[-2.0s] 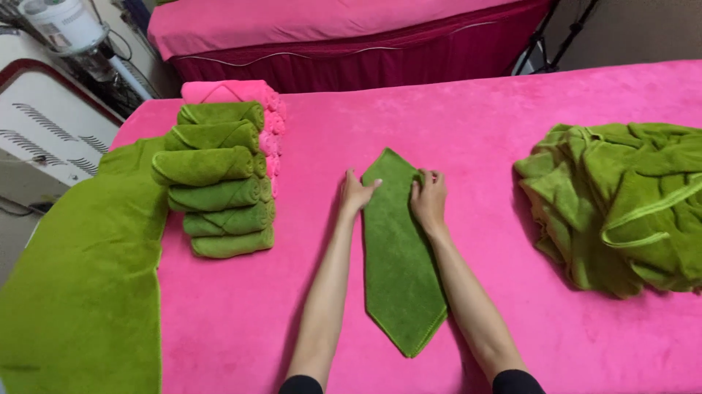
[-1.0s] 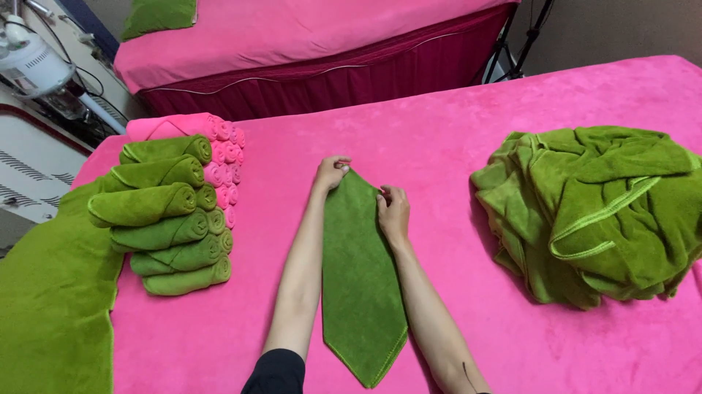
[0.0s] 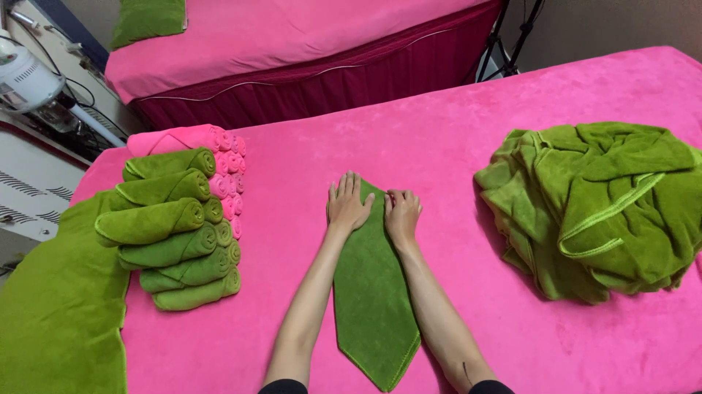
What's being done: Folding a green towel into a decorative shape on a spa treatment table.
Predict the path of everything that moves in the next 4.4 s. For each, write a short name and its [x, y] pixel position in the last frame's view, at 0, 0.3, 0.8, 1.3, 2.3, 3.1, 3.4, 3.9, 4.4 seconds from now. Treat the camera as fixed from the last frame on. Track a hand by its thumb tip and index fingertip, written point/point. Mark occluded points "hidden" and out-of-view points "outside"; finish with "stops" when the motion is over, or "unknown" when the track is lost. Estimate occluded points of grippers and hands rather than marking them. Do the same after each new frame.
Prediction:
left hand: [374, 194]/[359, 175] [362, 192]/[358, 177] [360, 205]/[350, 192] [338, 255]/[339, 236] [367, 270]/[359, 246] [380, 336]/[363, 309] [386, 361]/[368, 332] [374, 250]/[361, 231] [387, 181]/[366, 165]
right hand: [386, 196]/[388, 193] [371, 216]/[373, 203] [367, 213]/[377, 193] [354, 256]/[363, 230] [363, 249]/[368, 227] [386, 317]/[400, 289] [388, 337]/[401, 305] [371, 233]/[378, 215] [384, 212]/[386, 194]

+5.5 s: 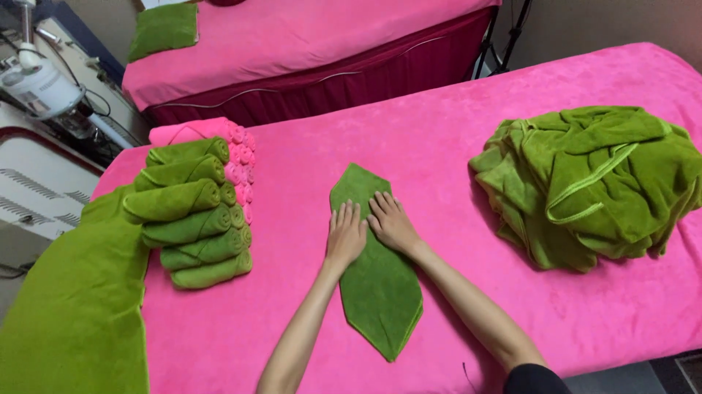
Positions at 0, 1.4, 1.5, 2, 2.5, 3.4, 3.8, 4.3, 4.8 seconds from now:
folded green towel: [374, 263] [366, 253] [365, 254] [365, 252] [365, 251] [365, 248] [365, 245] stops
left hand: [365, 222]/[358, 206] [378, 342]/[380, 338] [376, 339]/[377, 337] [369, 339]/[376, 334] [375, 337]/[376, 334] [376, 332]/[375, 319] [370, 321]/[374, 314] [368, 312]/[372, 305] [374, 312]/[371, 301]
right hand: [368, 218]/[369, 201] [394, 342]/[388, 331] [392, 343]/[388, 334] [397, 337]/[388, 329] [393, 333]/[390, 329] [396, 325]/[384, 320] [392, 313]/[389, 315] [393, 307]/[385, 305] [399, 309]/[383, 297]

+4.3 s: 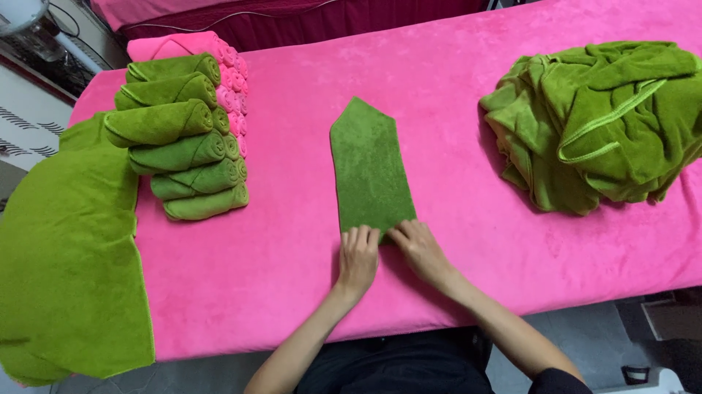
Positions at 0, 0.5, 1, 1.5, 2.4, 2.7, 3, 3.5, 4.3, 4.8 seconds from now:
folded green towel: [371, 175] [371, 174] [371, 172] [372, 170] [369, 165] stops
left hand: [373, 242]/[377, 237] [379, 243]/[376, 233] [371, 238]/[373, 229] [375, 230]/[374, 229] [374, 216]/[373, 214] [376, 216]/[370, 211] [369, 220]/[369, 205] [368, 214]/[370, 204] [370, 218]/[372, 207] [366, 204]/[373, 200]
right hand: [397, 239]/[390, 237] [403, 241]/[388, 230] [394, 225]/[391, 230] [399, 236]/[388, 227] [390, 213]/[391, 215] [392, 217]/[383, 208] [394, 215]/[382, 204] [390, 207]/[388, 197] [403, 198]/[401, 198] [389, 213]/[384, 201]

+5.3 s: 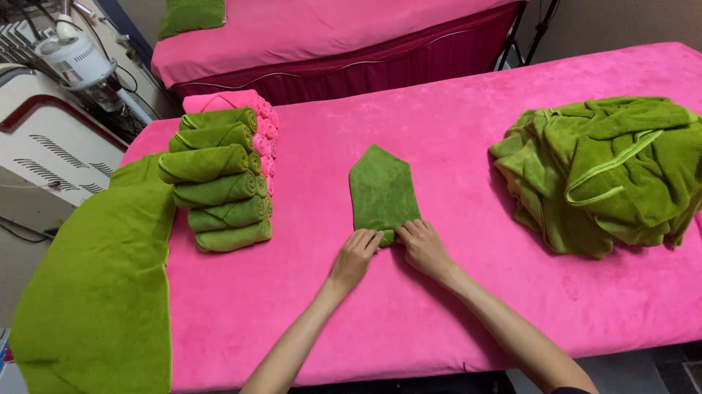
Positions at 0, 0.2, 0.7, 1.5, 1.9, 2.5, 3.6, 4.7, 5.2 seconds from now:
folded green towel: [384, 198] [383, 197] [383, 193] [382, 188] [382, 188] [381, 187] [379, 181] stops
left hand: [379, 245]/[382, 235] [379, 241]/[381, 230] [379, 236]/[380, 227] [379, 219]/[379, 214] [383, 229]/[378, 215] [378, 224]/[376, 211] [378, 219]/[374, 203] [376, 214]/[377, 204] [372, 196]/[373, 195]
right hand: [400, 236]/[398, 233] [399, 235]/[394, 229] [396, 231]/[391, 226] [391, 219]/[391, 218] [400, 223]/[392, 213] [394, 218]/[395, 211] [388, 206]/[390, 200] [394, 209]/[392, 201] [389, 193]/[393, 197]

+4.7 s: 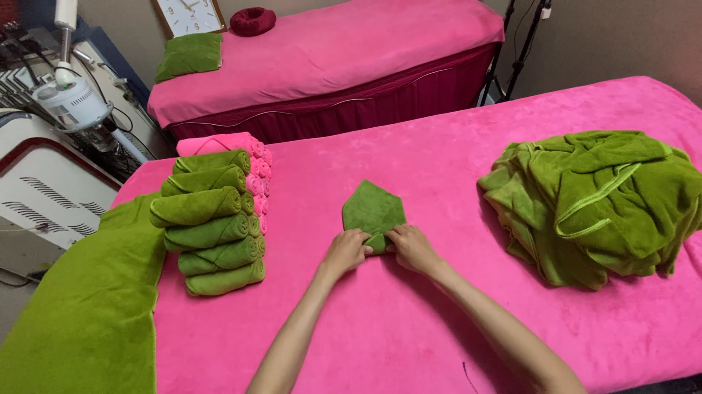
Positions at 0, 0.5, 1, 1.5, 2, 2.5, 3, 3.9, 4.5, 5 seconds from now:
folded green towel: [373, 218] [370, 215] [369, 213] [369, 215] [369, 213] [369, 212] [371, 208] [374, 203] [379, 222] [380, 235]
left hand: [371, 249]/[371, 238] [366, 231]/[367, 230] [365, 236]/[367, 228] [367, 245]/[364, 225] [369, 240]/[365, 219] [367, 242]/[357, 218] [371, 232]/[359, 213] [366, 219]/[356, 211] [381, 246]/[369, 242] [395, 280]/[393, 259]
right hand: [388, 244]/[386, 235] [383, 227]/[387, 231] [383, 237]/[375, 227] [378, 240]/[375, 223] [377, 233]/[376, 219] [377, 229]/[377, 217] [372, 229]/[378, 210] [371, 218]/[371, 204] [419, 239]/[421, 226] [415, 262]/[419, 248]

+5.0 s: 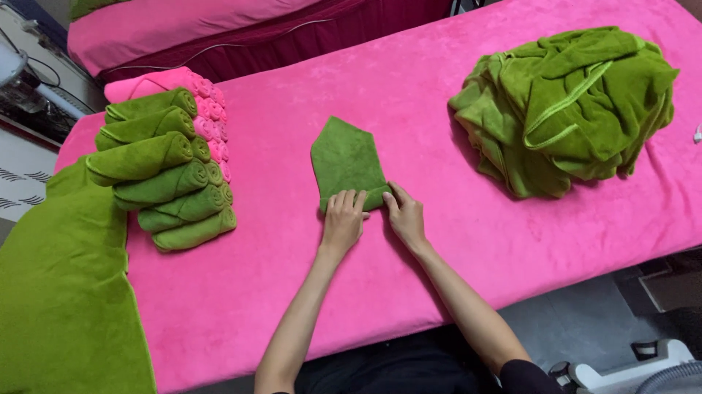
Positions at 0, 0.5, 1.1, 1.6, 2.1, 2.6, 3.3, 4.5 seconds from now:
folded green towel: [349, 169] [346, 166] [347, 167] [346, 169] [347, 167] [346, 164] [346, 164] [339, 154]
left hand: [368, 213]/[364, 192] [363, 207]/[362, 194] [361, 209]/[362, 194] [366, 209]/[361, 194] [361, 195]/[361, 186] [364, 208]/[353, 185] [354, 203]/[351, 186] [342, 195]/[336, 168]
right hand: [385, 192]/[389, 178] [384, 188]/[380, 182] [382, 188]/[379, 184] [384, 192]/[374, 190] [367, 205]/[363, 186] [366, 193]/[363, 182] [364, 197]/[359, 179] [345, 186]/[354, 165]

